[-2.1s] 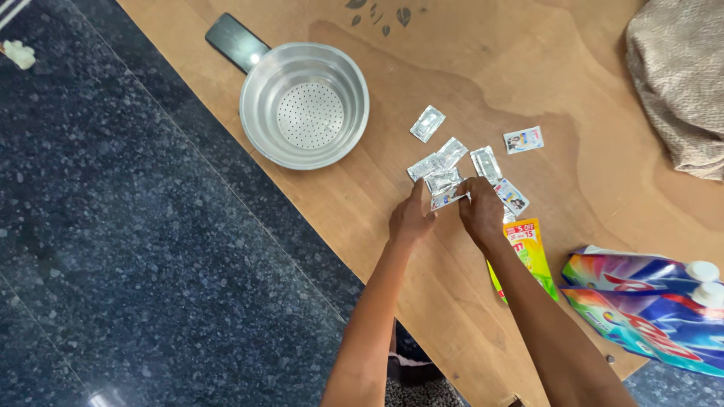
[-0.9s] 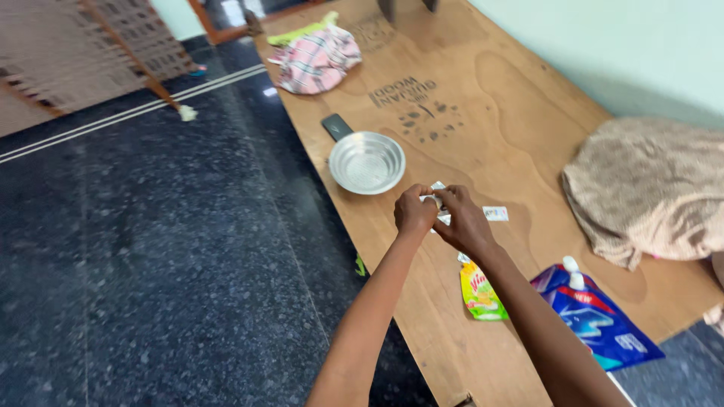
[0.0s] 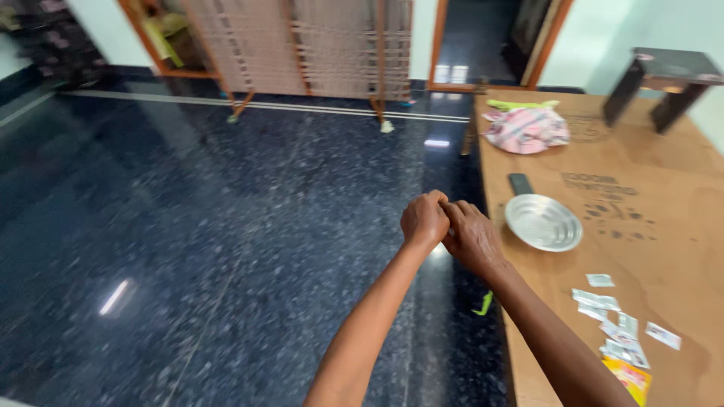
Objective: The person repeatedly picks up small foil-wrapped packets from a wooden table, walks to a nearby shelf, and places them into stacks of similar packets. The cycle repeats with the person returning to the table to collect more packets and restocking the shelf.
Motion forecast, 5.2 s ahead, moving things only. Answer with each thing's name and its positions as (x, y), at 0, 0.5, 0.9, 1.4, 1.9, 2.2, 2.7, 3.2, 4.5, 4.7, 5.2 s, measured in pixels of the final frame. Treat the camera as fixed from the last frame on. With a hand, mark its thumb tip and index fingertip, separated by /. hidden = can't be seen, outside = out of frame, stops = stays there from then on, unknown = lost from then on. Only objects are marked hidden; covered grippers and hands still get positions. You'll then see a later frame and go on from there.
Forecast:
small bunch of silver foil sachets: hidden hidden (188, 243) (51, 312) outside outside outside hidden hidden hidden hidden
left hand: (438, 206)/(444, 199) (291, 218)/(295, 206) (189, 238)/(172, 222) (31, 317)/(17, 294) outside outside outside unknown
right hand: (443, 230)/(441, 199) (296, 248)/(287, 219) (197, 264)/(173, 242) (71, 331)/(8, 314) outside outside outside unknown

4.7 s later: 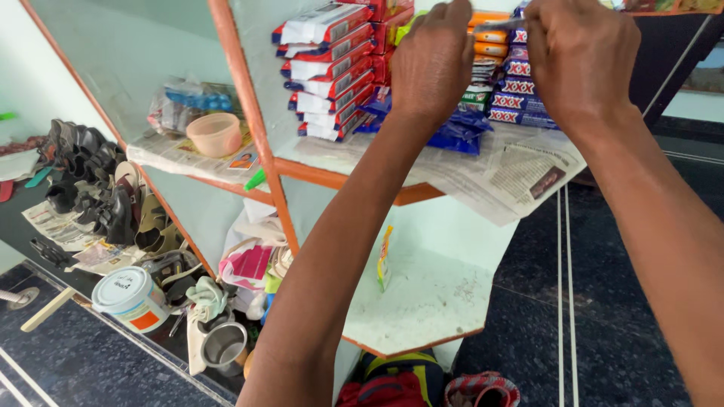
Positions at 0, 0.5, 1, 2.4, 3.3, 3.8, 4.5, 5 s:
small bunch of silver foil sachets: (498, 26) (480, 8) (474, 15) (479, 29) (477, 42) (479, 48) (482, 55) (485, 49)
left hand: (469, 37)/(461, 22) (458, 78)/(465, 75) (463, 62)/(485, 38) (471, 73)/(471, 79) (461, 92)/(464, 88) (481, 78)/(478, 83) (463, 53)/(466, 57) (473, 65)/(471, 63)
right hand: (537, 21)/(536, 25) (514, 8)/(512, 10) (507, 20)/(507, 24) (506, 34)/(506, 38) (509, 47)/(504, 50) (494, 61)/(497, 59) (501, 62)/(500, 60) (499, 69)/(502, 66)

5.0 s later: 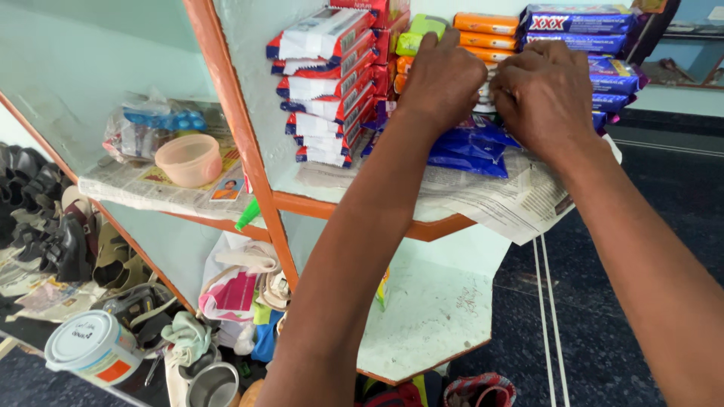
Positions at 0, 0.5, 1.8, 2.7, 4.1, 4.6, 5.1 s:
small bunch of silver foil sachets: (489, 77) (492, 101) (433, 68) (433, 68) hidden hidden hidden
left hand: (466, 89)/(463, 86) (475, 88)/(480, 88) (564, 49)/(584, 24) outside unknown
right hand: (499, 94)/(502, 90) (495, 114)/(510, 91) (572, 108)/(581, 81) outside unknown

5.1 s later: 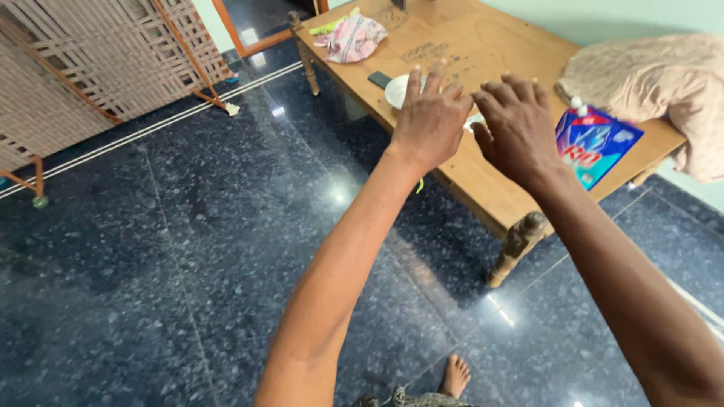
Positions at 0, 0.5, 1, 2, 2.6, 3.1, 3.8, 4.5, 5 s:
small bunch of silver foil sachets: (477, 116) (477, 116) (477, 116) (477, 116) (477, 116) (468, 127) (464, 135) (477, 82) hidden
left hand: (458, 124)/(463, 108) (502, 91)/(505, 82) (503, 75)/(506, 68) (488, 94)/(491, 91) (475, 123)/(478, 121) (456, 136)/(458, 134) (459, 140)/(458, 139) (483, 85)/(481, 81) (458, 60)/(457, 50)
right hand: (479, 130)/(480, 96) (522, 93)/(522, 70) (515, 82)/(516, 63) (502, 91)/(500, 81) (487, 122)/(485, 113) (474, 137)/(471, 132) (466, 135)/(466, 133) (481, 84)/(482, 78) (465, 54)/(466, 53)

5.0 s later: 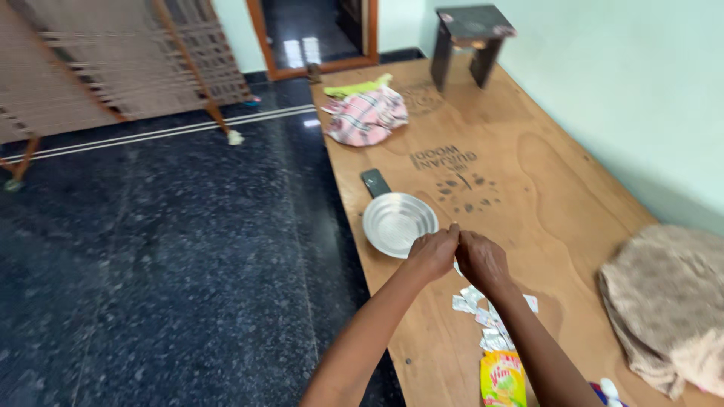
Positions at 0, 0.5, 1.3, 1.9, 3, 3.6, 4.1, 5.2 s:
left hand: (446, 251)/(450, 232) (332, 287)/(331, 277) outside outside unknown
right hand: (460, 246)/(462, 244) (345, 279)/(347, 280) outside outside unknown

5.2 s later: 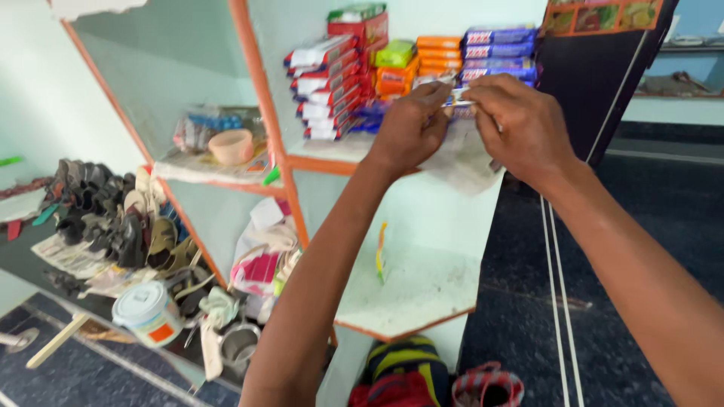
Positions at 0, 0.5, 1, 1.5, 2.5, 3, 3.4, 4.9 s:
small bunch of silver foil sachets: (458, 96) (437, 41) (437, 55) hidden hidden hidden (403, 58) hidden
left hand: (443, 117)/(453, 89) (423, 57)/(427, 49) (426, 72)/(431, 59) (429, 62)/(430, 66) (444, 56)/(450, 24) (449, 60)/(456, 30) (467, 60)/(477, 35) outside
right hand: (477, 111)/(468, 96) (451, 44)/(445, 43) (444, 52)/(442, 52) (445, 59)/(445, 58) (476, 68)/(483, 39) (484, 75)/(482, 50) (490, 93)/(484, 70) outside

